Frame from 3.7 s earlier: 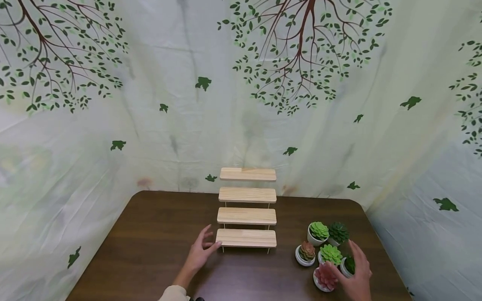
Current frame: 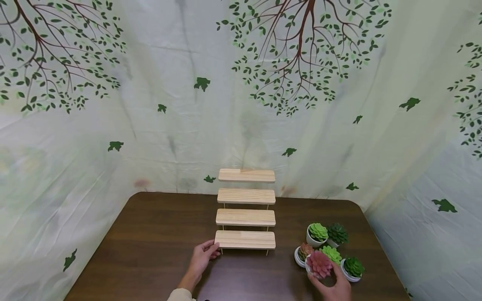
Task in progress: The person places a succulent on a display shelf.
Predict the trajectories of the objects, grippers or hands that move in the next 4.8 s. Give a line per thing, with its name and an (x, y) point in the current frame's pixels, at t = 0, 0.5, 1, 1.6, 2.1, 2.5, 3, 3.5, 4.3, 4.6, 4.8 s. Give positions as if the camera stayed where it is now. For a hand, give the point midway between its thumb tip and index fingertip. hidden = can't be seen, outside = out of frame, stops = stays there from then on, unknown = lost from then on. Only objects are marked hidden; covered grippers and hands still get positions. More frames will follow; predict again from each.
pink succulent in white pot: (319, 265) (305, 241) (291, 218) (273, 191) (255, 174) (244, 171) (236, 168) (232, 168) stops
right hand: (308, 265) (296, 242) (283, 220) (265, 194) (248, 178) (237, 173) (229, 170) (226, 169) (226, 170) (231, 171) (236, 174)

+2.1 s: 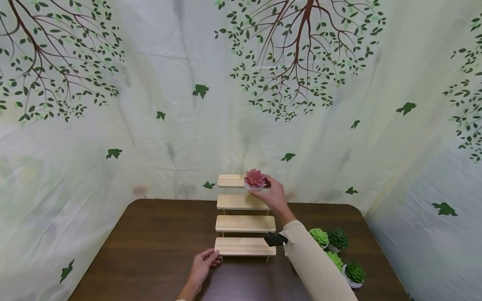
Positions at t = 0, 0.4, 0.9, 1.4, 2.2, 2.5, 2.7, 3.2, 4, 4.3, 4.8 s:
pink succulent in white pot: (255, 180) (243, 176) (236, 174) (231, 174) stops
right hand: (247, 183) (236, 178) (228, 176) (225, 174) (225, 175) (230, 177) (235, 179) (254, 192) (287, 230) (297, 243) (308, 262)

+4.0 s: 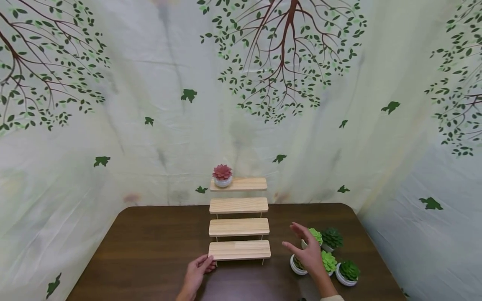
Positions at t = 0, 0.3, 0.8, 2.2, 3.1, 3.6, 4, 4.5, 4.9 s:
orange-brown succulent in white pot: (297, 265) (297, 265) (297, 265) (299, 262) (294, 261) (293, 257) (290, 246) (280, 225) (270, 210)
right hand: (280, 231) (290, 244) (302, 263) (293, 265) (287, 260) (286, 257) (284, 246) (274, 226) (264, 210)

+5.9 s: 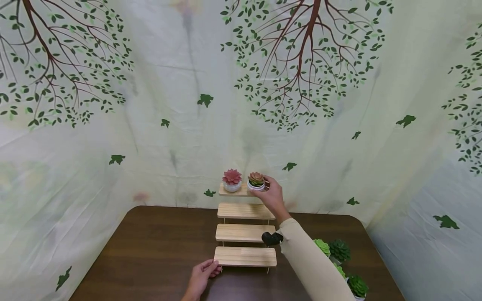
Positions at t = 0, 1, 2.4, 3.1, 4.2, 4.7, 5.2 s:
right hand: (250, 183) (246, 182) (300, 230) (331, 260) (350, 285) unknown

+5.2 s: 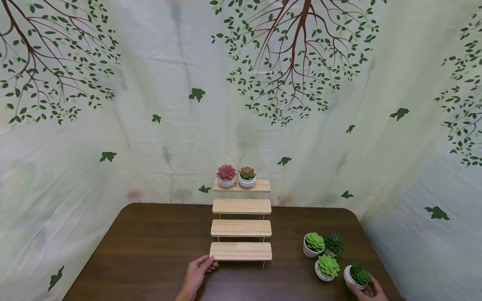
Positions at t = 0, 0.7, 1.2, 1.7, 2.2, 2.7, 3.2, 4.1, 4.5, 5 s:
dark green succulent in round white pot: hidden (346, 249) (314, 225) (289, 199) (274, 180) (266, 178) stops

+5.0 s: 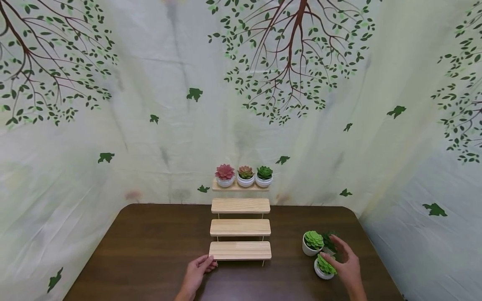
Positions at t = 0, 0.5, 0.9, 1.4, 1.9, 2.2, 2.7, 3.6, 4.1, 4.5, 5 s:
light green succulent in ribbed white pot: (325, 266) (325, 266) (325, 266) (325, 265) (325, 265) (317, 263) (289, 243) (246, 208) (229, 199) (225, 200) (222, 198)
right hand: (319, 243) (324, 262) (321, 267) (319, 264) (318, 265) (311, 262) (284, 244) (239, 208) (223, 200) (220, 200) (217, 199)

